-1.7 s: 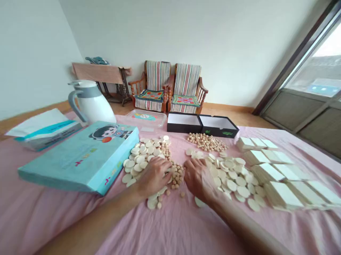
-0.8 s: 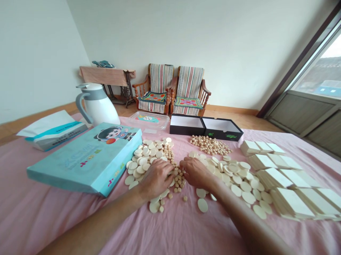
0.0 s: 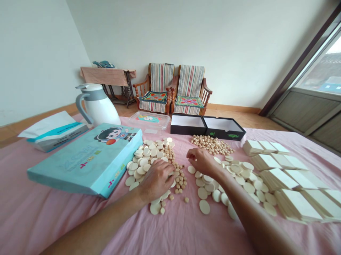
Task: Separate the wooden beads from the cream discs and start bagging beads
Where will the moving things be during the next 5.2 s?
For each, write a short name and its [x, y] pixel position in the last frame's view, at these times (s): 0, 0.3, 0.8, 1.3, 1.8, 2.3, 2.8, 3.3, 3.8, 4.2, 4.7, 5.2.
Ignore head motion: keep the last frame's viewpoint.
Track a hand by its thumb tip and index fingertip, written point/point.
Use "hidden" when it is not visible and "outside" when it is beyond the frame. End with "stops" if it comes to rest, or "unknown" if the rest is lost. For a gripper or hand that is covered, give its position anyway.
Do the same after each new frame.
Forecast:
right hand: [192, 160]/[188, 160] [187, 166]/[183, 166] [191, 155]/[189, 155] [183, 168]/[180, 168] [194, 144]/[192, 145] [178, 153]/[177, 151] [191, 141]/[190, 140] [173, 152]/[171, 151] [174, 153]/[171, 151] [188, 140]/[186, 138] [174, 148]/[171, 146] [182, 151]/[175, 150]

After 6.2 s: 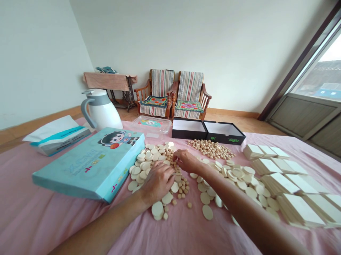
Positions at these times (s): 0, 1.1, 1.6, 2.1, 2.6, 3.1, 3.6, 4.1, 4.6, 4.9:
cream wooden disc: hidden hidden hidden hidden [177, 177] [183, 178] [222, 168] hidden hidden hidden
right hand: [180, 160]/[175, 161] [187, 157]/[182, 158] [184, 168]/[177, 167] [183, 165]/[178, 166] [183, 172]/[179, 168] [184, 175]/[183, 175] [220, 167]/[215, 164] [200, 154]/[194, 153] [179, 172]/[178, 170] [182, 169]/[179, 166]

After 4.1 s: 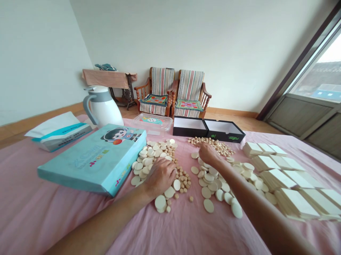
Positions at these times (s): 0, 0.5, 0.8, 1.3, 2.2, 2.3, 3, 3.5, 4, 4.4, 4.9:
right hand: [202, 151]/[195, 150] [181, 167]/[180, 165] [183, 164]/[181, 162] [191, 166]/[184, 165] [191, 161]/[187, 161] [187, 169]/[183, 169] [196, 154]/[192, 154] [193, 176]/[187, 176] [197, 150]/[195, 149] [194, 181]/[189, 180] [201, 147]/[198, 146]

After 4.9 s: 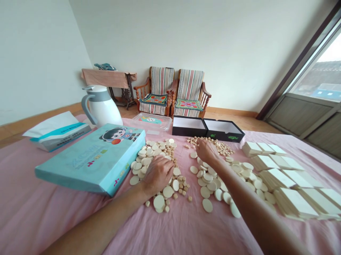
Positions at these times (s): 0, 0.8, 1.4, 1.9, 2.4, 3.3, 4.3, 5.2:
left hand: [174, 168]/[175, 170] [173, 167]/[173, 172] [173, 167]/[174, 171] [173, 167]/[174, 172] [173, 167]/[174, 171] [175, 168]/[174, 172] [194, 193]/[198, 195] [191, 170]/[193, 171]
right hand: [200, 147]/[197, 146] [194, 160]/[191, 159] [185, 173]/[183, 171] [193, 159]/[191, 159] [195, 173]/[190, 174] [200, 148]/[200, 149] [209, 162]/[211, 169] [205, 168]/[206, 172]

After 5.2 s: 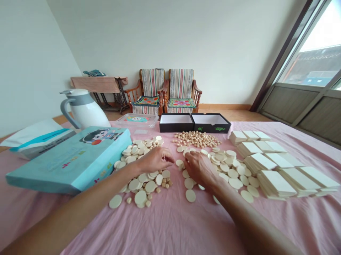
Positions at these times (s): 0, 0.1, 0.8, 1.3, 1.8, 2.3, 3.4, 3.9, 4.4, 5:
left hand: [172, 164]/[175, 165] [170, 179]/[175, 179] [170, 163]/[174, 164] [175, 152]/[178, 153] [170, 182]/[172, 186] [180, 140]/[184, 135] [161, 141]/[163, 141] [163, 137]/[165, 137] unknown
right hand: [187, 160]/[188, 164] [187, 161]/[188, 164] [192, 152]/[193, 157] [192, 153]/[193, 158] [191, 155]/[193, 162] [190, 158]/[193, 163] [173, 185]/[174, 192] [174, 186]/[174, 192] [174, 187]/[174, 192] [177, 189]/[175, 192]

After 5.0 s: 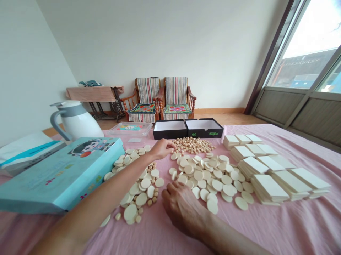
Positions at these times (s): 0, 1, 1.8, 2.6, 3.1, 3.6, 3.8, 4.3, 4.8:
left hand: [174, 150]/[177, 149] [175, 158]/[181, 156] [180, 154]/[185, 155] [189, 152]/[196, 154] [212, 175]/[216, 173] outside [217, 244]/[220, 237] [152, 157]/[156, 157] [160, 154]/[164, 156]
right hand: [169, 201]/[167, 204] [208, 150]/[211, 159] [215, 148]/[218, 156] [220, 146]/[221, 154] [220, 147]/[221, 154] [217, 148]/[218, 156] [214, 150]/[217, 158] [207, 154]/[212, 161] [205, 155]/[210, 163]

